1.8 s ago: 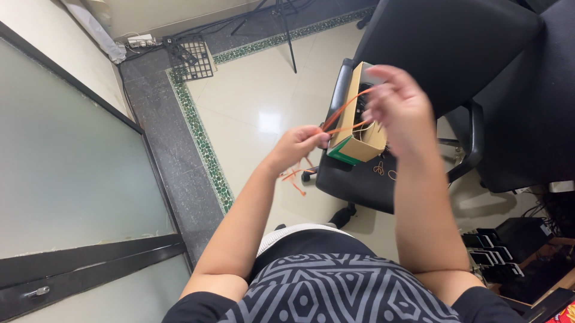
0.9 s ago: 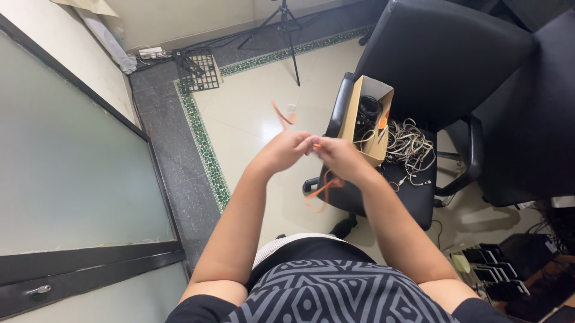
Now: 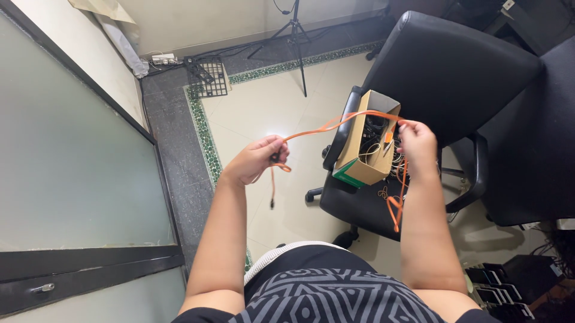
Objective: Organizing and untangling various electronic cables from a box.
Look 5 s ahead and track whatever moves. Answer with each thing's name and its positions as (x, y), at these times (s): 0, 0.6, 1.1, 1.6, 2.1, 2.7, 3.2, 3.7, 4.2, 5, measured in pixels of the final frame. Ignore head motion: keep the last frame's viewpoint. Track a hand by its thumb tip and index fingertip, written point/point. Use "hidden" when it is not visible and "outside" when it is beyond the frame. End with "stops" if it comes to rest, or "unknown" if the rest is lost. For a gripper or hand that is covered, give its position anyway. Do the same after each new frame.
flat orange cable: (346, 119) (325, 150) (343, 151) (360, 155) (343, 164) (316, 142) (326, 151) (319, 144) (342, 154) (362, 169)
left hand: (279, 140)/(285, 147) (323, 143)/(329, 148) (335, 160)/(331, 139) (304, 189)/(296, 153) (355, 186)/(348, 177) (303, 113)/(325, 115) (336, 132)/(341, 145) (253, 122)/(263, 131) (309, 163)/(324, 167) (380, 199)/(376, 149)
right hand: (403, 124)/(399, 123) (313, 162)/(315, 129) (342, 136)/(336, 134) (403, 113)/(392, 115) (379, 113)/(367, 122) (358, 148)/(354, 150) (302, 172)/(308, 145) (331, 150)/(336, 160) (362, 135)/(361, 147) (385, 141)/(366, 138)

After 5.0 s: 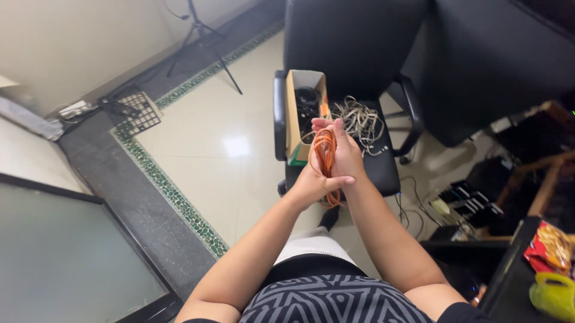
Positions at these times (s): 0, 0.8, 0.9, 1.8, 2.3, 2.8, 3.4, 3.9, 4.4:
flat orange cable: (326, 157) (333, 180) (331, 176) (324, 175) (341, 159) (334, 135) (332, 132) (385, 73) (423, 21)
flat beige cable: hidden hidden hidden hidden hidden hidden (361, 95) (443, 15) (423, 35)
tangled bunch of white and black cables: (359, 121) (359, 121) (359, 121) (359, 121) (359, 121) (359, 121) (350, 106) (406, 59) (377, 100)
left hand: (353, 181)/(332, 131) (346, 165)/(330, 129) (349, 154)/(336, 127) (337, 162)/(330, 173) (349, 141)/(345, 156) (332, 116)/(332, 133) (330, 110)/(330, 126) (396, 66)/(392, 59) (442, 13)/(439, 32)
right hand: (337, 121)/(318, 123) (351, 119)/(351, 131) (344, 119)/(339, 132) (360, 149)/(351, 158) (354, 175)/(357, 172) (361, 161)/(364, 161) (378, 89)/(379, 90) (465, 1)/outside (392, 78)/(393, 69)

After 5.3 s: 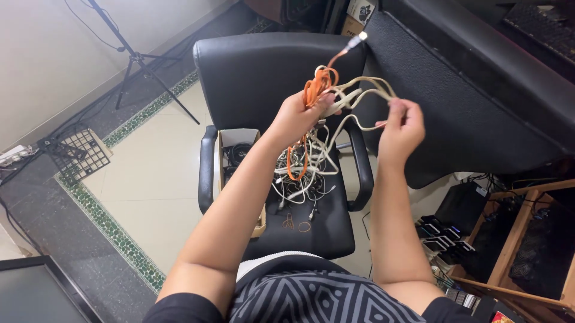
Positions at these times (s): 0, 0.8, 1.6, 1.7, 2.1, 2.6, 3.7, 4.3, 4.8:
flat orange cable: (313, 103) (282, 142) (301, 133) (304, 133) (297, 79) (230, 84) (288, 141) (290, 75) (325, 86)
flat beige cable: (359, 99) (343, 80) (353, 94) (360, 102) (321, 117) (282, 125) (333, 99) (326, 98) (335, 80)
tangled bunch of white and black cables: (305, 170) (311, 152) (301, 170) (302, 170) (297, 176) (297, 176) (308, 166) (301, 179) (306, 176)
left hand: (330, 98)/(332, 103) (293, 122)/(296, 128) (314, 120)/(318, 121) (317, 120)/(317, 134) (302, 43)/(307, 76) (202, 48)/(225, 71) (302, 128)/(302, 136) (309, 32)/(313, 49) (336, 4)/(338, 33)
right hand: (391, 100)/(388, 102) (335, 106)/(336, 98) (417, 62)/(406, 62) (448, 60)/(432, 57) (318, 134)/(311, 134) (307, 144)/(295, 157) (343, 73)/(337, 78) (337, 120)/(329, 126) (295, 132)/(290, 120)

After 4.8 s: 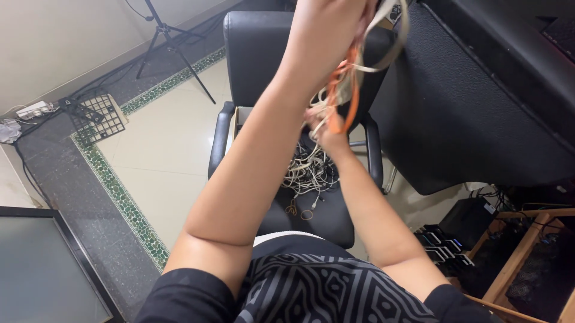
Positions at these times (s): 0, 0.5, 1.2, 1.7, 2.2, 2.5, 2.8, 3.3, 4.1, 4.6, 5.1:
flat orange cable: (346, 67) (328, 137) (325, 58) (275, 65) (297, 73) (278, 70) (266, 129) (281, 212) (283, 210) (284, 215) (284, 215)
flat beige cable: (355, 67) (366, 64) (346, 92) (325, 81) (323, 97) (319, 93) (324, 111) (323, 128) (327, 133) (341, 115) (358, 110)
tangled bunch of white and black cables: (311, 166) (323, 169) (311, 155) (316, 145) (301, 165) (308, 147) (309, 152) (305, 149) (308, 148) (322, 144) (315, 147)
left hand: outside/(367, 12) (345, 130)/(340, 139) (333, 26)/(334, 55) (264, 29)/(274, 53) (307, 48)/(307, 73) (295, 51)/(304, 66) (276, 112)/(280, 117) (291, 201)/(286, 209) (287, 204)/(264, 190) (339, 142)/(336, 121) (295, 101)/(298, 104)
right hand: (306, 119)/(303, 106) outside/(392, 15) (338, 117)/(338, 109) (346, 112)/(353, 103) (321, 143)/(320, 128) (330, 106)/(327, 107) (328, 118)/(328, 120) (347, 127)/(341, 126) (344, 140)/(339, 138) (366, 109)/(359, 109) (461, 96)/(451, 94)

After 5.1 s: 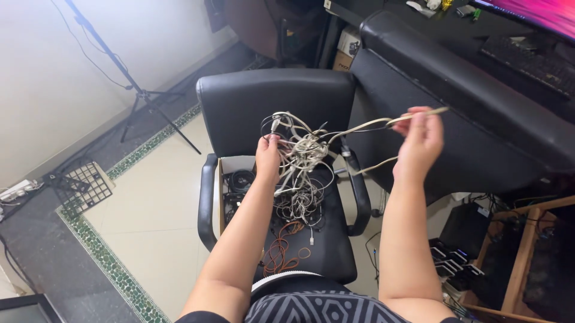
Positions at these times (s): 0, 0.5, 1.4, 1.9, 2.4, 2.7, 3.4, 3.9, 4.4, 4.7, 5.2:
flat beige cable: (332, 136) (319, 136) (296, 135) (293, 139) (298, 158) (307, 178) (300, 192) (300, 192) (306, 181) (309, 182) (296, 160)
tangled bunch of white and black cables: (301, 175) (314, 173) (299, 166) (304, 183) (321, 185) (320, 184) (326, 200) (309, 188) (330, 179) (334, 179) (325, 185)
thin black cable: hidden hidden hidden hidden (328, 133) (329, 151) (322, 157) (312, 120) (336, 155) (340, 157) (328, 129)
left hand: (275, 135)/(278, 137) (295, 109)/(303, 108) (244, 117)/(253, 118) (295, 119)/(304, 114) (239, 126)/(246, 129) (306, 162)/(290, 148) (306, 159)/(305, 166) (290, 102)/(295, 114) (302, 185)/(296, 168) (312, 188)/(307, 175) (297, 152)/(294, 142)
right hand: (421, 111)/(411, 110) (342, 165)/(355, 154) (373, 151)/(373, 149) (322, 151)/(322, 144) (414, 122)/(402, 128) (373, 115)/(359, 120) (416, 108)/(396, 117) (371, 124)/(359, 125) (416, 104)/(395, 106) (436, 105)/(415, 103) (421, 117)/(408, 113)

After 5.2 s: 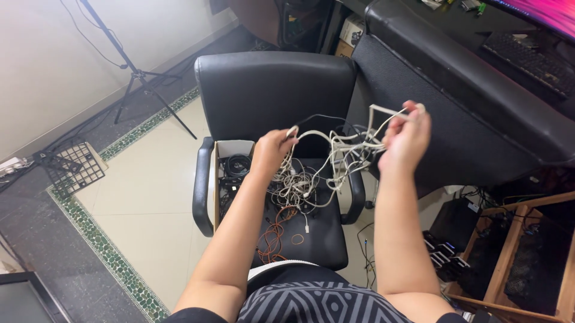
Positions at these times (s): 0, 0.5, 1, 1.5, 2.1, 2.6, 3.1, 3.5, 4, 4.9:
flat beige cable: (295, 148) (309, 131) (279, 115) (320, 99) (337, 136) (341, 143) (308, 123) (261, 121) (250, 141) (300, 114)
tangled bunch of white and black cables: (323, 168) (300, 193) stops
thin black cable: (328, 119) (317, 140) (339, 122) (334, 130) (327, 141) (339, 130) (334, 104) (349, 112) (317, 125) hidden
left hand: (296, 141)/(293, 131) (311, 107)/(316, 103) (256, 67)/(267, 64) (308, 84)/(332, 76) (320, 165)/(311, 130) (320, 147)/(323, 151) (233, 102)/(245, 108) (185, 119)/(196, 119) (210, 98)/(222, 102) (313, 125)/(311, 119)
right hand: (419, 109)/(407, 105) (315, 162)/(318, 149) (367, 116)/(359, 119) (290, 142)/(290, 128) (332, 113)/(335, 124) (380, 100)/(356, 106) (387, 100)/(424, 78) (414, 106)/(404, 98) (347, 128)/(345, 120) (317, 113)/(310, 110)

